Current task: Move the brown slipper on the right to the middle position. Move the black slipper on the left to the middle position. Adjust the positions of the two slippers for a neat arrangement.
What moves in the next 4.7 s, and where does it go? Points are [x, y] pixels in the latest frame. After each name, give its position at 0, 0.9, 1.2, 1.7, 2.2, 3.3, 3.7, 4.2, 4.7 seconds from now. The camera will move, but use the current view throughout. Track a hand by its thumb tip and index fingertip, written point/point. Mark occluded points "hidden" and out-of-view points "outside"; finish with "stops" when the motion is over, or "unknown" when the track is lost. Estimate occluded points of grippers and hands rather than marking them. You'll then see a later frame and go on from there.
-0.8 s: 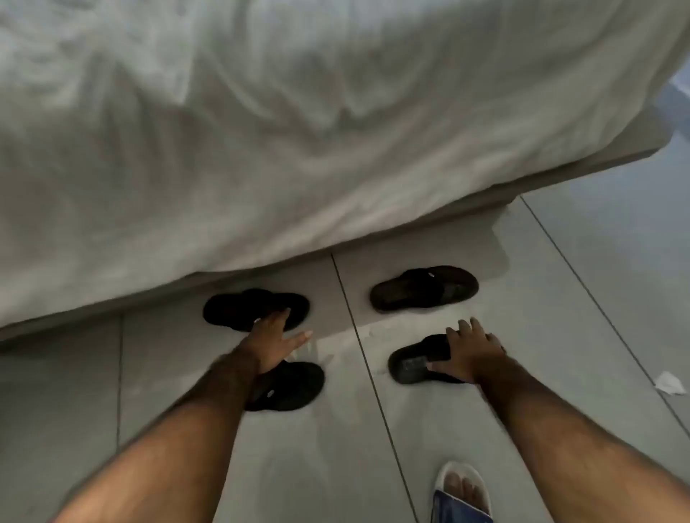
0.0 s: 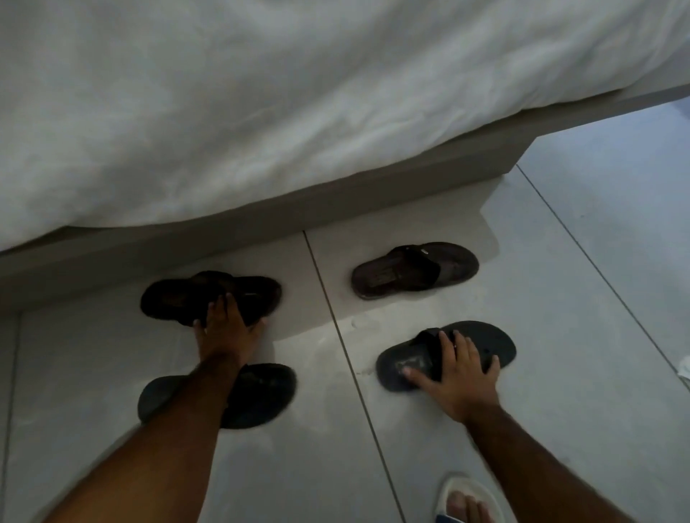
brown flip-flop slipper: [211, 299] [368, 288] [394, 267] [400, 268] [400, 258] [402, 262] [408, 277] [405, 284] [405, 284]
brown flip-flop slipper: [415, 270] [414, 258] [438, 254] [439, 255] [444, 250] [438, 246] [444, 260] [448, 269] [448, 269]
black flip-flop slipper: [219, 397] [219, 397] [219, 397] [219, 397] [219, 397] [219, 397] [219, 397] [219, 397] [202, 409]
black flip-flop slipper: [445, 356] [445, 356] [445, 356] [445, 356] [445, 356] [445, 356] [445, 356] [445, 356] [425, 388]
left hand: [263, 316]/[225, 294] [400, 317]/[389, 292] [415, 287]/[407, 273] [422, 317]/[398, 266] [430, 298]/[404, 254] [396, 301]/[401, 244] [401, 317]/[406, 258] [403, 336]/[377, 283] [259, 384]/[223, 370]
right hand: [410, 367]/[443, 333] [426, 279]/[433, 266] [439, 281]/[448, 267] [446, 289]/[452, 273] [431, 275]/[449, 262] [432, 274]/[443, 256] [438, 292]/[446, 276] [448, 346]/[450, 313] [424, 427]/[427, 382]

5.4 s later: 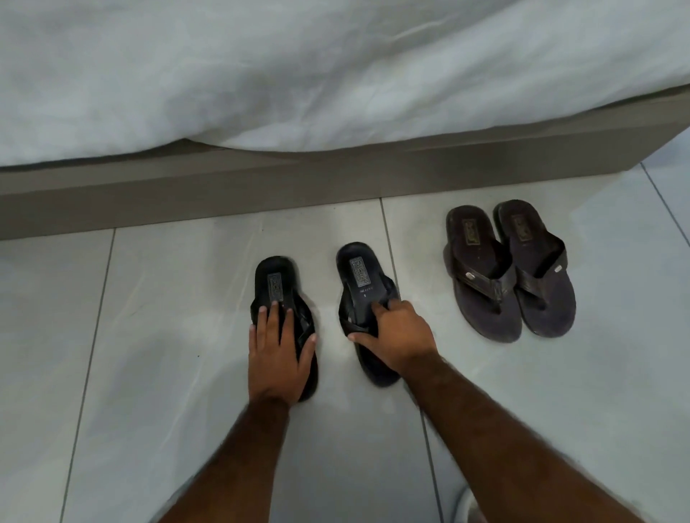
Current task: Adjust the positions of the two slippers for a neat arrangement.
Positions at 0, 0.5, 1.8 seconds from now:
black flip-flop slipper: [284, 327] [295, 265] [295, 293]
black flip-flop slipper: [369, 312] [349, 264] [353, 289]
left hand: [310, 335]/[287, 311] [314, 273]/[303, 247] [322, 296]/[309, 272]
right hand: [351, 333]/[375, 311] [330, 275]/[346, 267] [332, 305]/[344, 287]

